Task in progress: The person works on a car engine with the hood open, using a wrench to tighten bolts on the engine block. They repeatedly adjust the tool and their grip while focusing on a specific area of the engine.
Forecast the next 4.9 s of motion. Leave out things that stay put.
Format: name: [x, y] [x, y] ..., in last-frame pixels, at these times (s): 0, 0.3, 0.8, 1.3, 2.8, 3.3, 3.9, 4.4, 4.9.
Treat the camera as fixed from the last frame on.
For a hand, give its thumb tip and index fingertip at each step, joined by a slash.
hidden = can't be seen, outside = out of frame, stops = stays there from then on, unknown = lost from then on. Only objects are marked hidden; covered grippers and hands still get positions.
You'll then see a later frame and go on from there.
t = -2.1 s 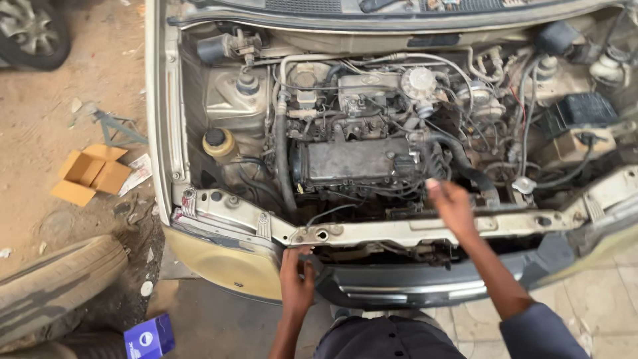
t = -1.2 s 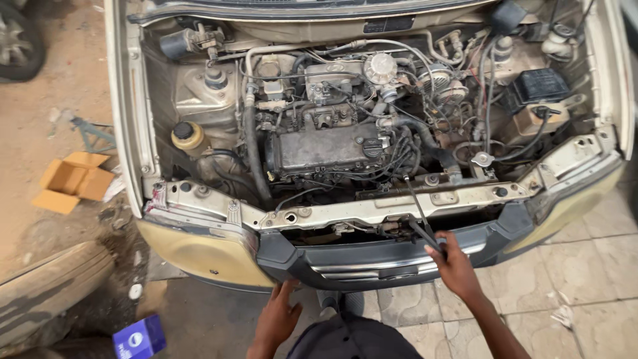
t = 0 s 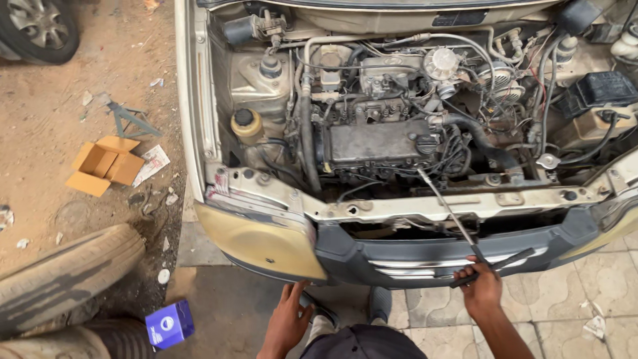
T-handle socket wrench with black grip: [467, 237] [450, 222] [460, 162] [458, 149] [449, 162] [455, 151] [435, 181] [330, 213] [271, 182]
left hand: [310, 308]/[306, 281] [269, 290]/[274, 280] [292, 196]/[292, 193] [326, 189]/[324, 189] [331, 189]/[329, 189] [325, 191]/[323, 190] [290, 215]/[291, 217] [215, 252]/[219, 253] [178, 264]/[186, 265]
right hand: [474, 261]/[471, 256] [468, 252]/[456, 250] [484, 169]/[471, 181] [480, 150]/[474, 160] [473, 159]/[463, 172] [475, 152]/[469, 161] [458, 181]/[468, 195] [331, 217]/[348, 226] [267, 184]/[293, 186]

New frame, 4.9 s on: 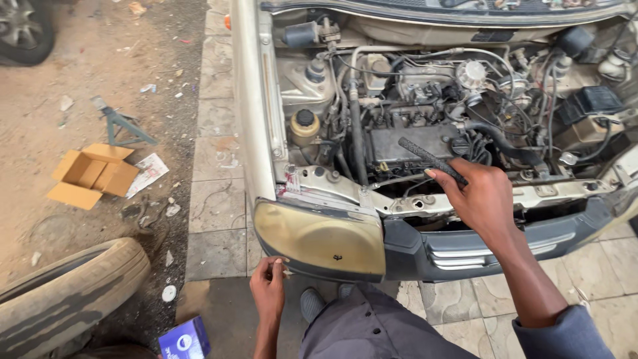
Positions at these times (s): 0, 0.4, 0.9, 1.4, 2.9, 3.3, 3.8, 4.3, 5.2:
T-handle socket wrench with black grip: [429, 172] [417, 165] [423, 156] [432, 162] [414, 166] [407, 167] [402, 160] [401, 155] [410, 149]
left hand: [278, 260]/[283, 261] [287, 259]/[291, 259] [313, 266]/[316, 267] [326, 284]/[328, 285] [294, 287]/[295, 288] [288, 285]/[289, 287] [289, 283]/[292, 285] [287, 285]/[289, 286] [363, 190]/[349, 167]
right hand: [430, 173]/[451, 175] [424, 165]/[443, 166] [424, 154]/[436, 148] [430, 164]/[441, 156] [415, 163]/[427, 148] [405, 163]/[420, 150] [401, 153]/[414, 136] [414, 146]/[418, 122] [409, 144]/[425, 138]

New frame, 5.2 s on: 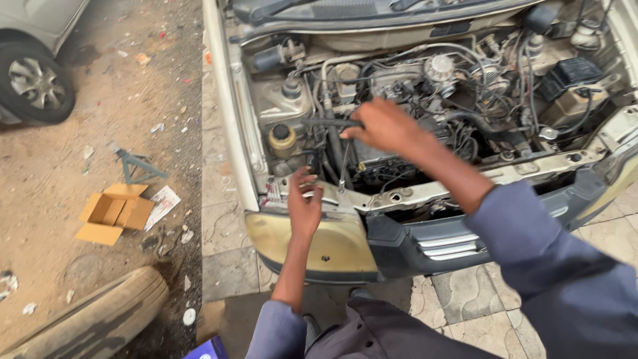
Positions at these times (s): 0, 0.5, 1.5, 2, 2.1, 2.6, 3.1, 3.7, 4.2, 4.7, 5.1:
T-handle socket wrench with black grip: [348, 143] [337, 140] [337, 161] [322, 165] [316, 161] [349, 138] [355, 130] [340, 142] [331, 137] [325, 129] [334, 131]
left hand: [321, 187]/[306, 169] [374, 168]/[337, 123] [293, 148]/[305, 138] [318, 127]/[345, 113] [346, 127]/[373, 118] [389, 152]/[390, 151] [315, 146]/[339, 139] [356, 127]/[359, 109] [348, 144]/[350, 144] [290, 121]/[305, 124] [350, 102]/[353, 109]
right hand: [343, 138]/[361, 131] [339, 137]/[317, 126] [338, 145]/[343, 133] [317, 185]/[334, 180] [313, 189]/[313, 176] [335, 131]/[325, 124] [384, 115]/[366, 105] [338, 162]/[327, 155] [312, 98]/[322, 103] [340, 126]/[341, 109] [310, 154]/[304, 135]

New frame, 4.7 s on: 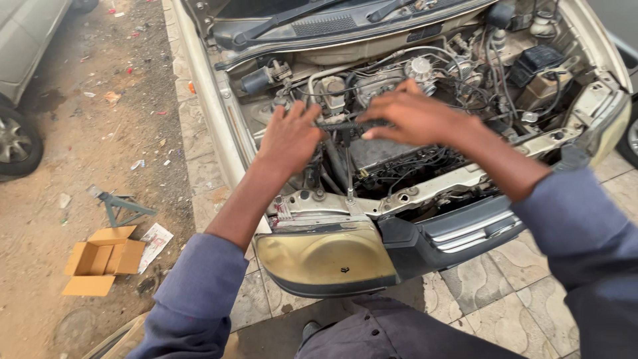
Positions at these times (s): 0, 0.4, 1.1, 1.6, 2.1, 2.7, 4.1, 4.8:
T-handle socket wrench with black grip: [346, 142] [355, 143] [354, 156] [350, 155] [349, 137] [351, 135] [358, 138] [363, 142]
left hand: [310, 139]/[324, 139] [363, 113]/[365, 119] [405, 95]/[382, 114] [380, 98]/[363, 129] [395, 153]/[374, 153] [334, 126]/[322, 117] [326, 133]/[339, 137] [379, 134]/[380, 131]
right hand: [363, 137]/[358, 120] [341, 168]/[331, 150] [341, 166]/[328, 159] [367, 156]/[351, 161] [332, 105]/[323, 111] [389, 138]/[389, 121] [387, 136]/[380, 120] [344, 103]/[339, 112]

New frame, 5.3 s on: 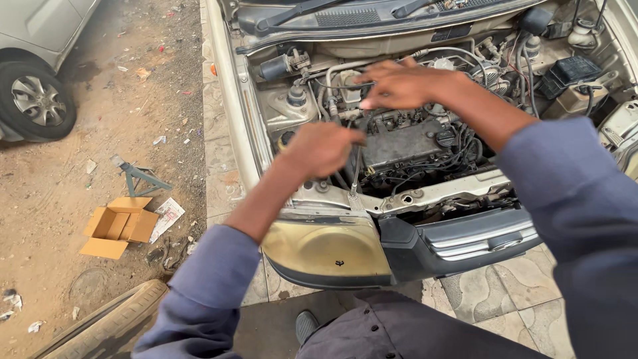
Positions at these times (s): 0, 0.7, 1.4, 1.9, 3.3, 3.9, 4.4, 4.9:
T-handle socket wrench with black grip: [360, 143] [360, 145] [355, 143] [359, 138] [353, 140] [365, 158] [359, 142] [356, 141]
left hand: [341, 150]/[361, 142] [377, 136]/[371, 120] [389, 142]/[391, 136] [317, 140]/[324, 138] [325, 144]/[345, 138] [400, 146]/[390, 147] [364, 133]/[380, 129] [353, 149]/[357, 148]
right hand: [365, 106]/[369, 109] [366, 163]/[390, 170] [311, 137]/[319, 144] [389, 143]/[396, 122] [384, 133]/[385, 116] [333, 200]/[325, 189] [344, 97]/[339, 105] [345, 104]/[346, 102]

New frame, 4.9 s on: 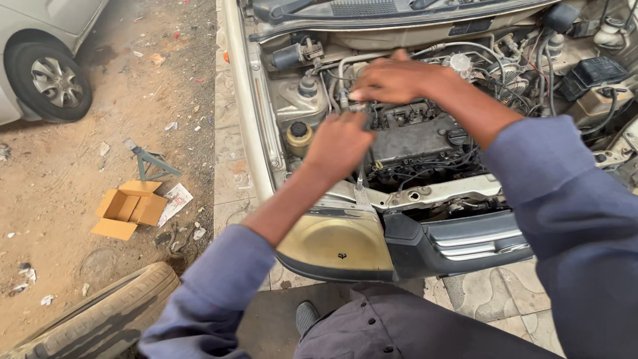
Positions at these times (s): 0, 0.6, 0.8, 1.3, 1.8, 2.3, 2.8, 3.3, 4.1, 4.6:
T-handle socket wrench with black grip: [363, 135] [366, 142] [368, 146] [380, 146] [367, 137] [363, 145] [369, 136] [371, 131] [366, 137] [368, 139]
left hand: [360, 143]/[364, 142] [389, 114]/[374, 124] [382, 136]/[389, 122] [390, 161]/[392, 156] [329, 135]/[356, 139] [390, 133]/[397, 121] [395, 146]/[404, 139] [337, 125]/[358, 124] [367, 115]/[365, 124] [384, 119]/[390, 102]
right hand: [354, 96]/[356, 94] [345, 190]/[355, 163] [359, 191]/[358, 190] [337, 118]/[348, 121] [396, 115]/[415, 131] [344, 192]/[350, 185] [341, 112]/[351, 116] [397, 137]/[406, 118] [367, 163]/[384, 150] [358, 104]/[366, 98]

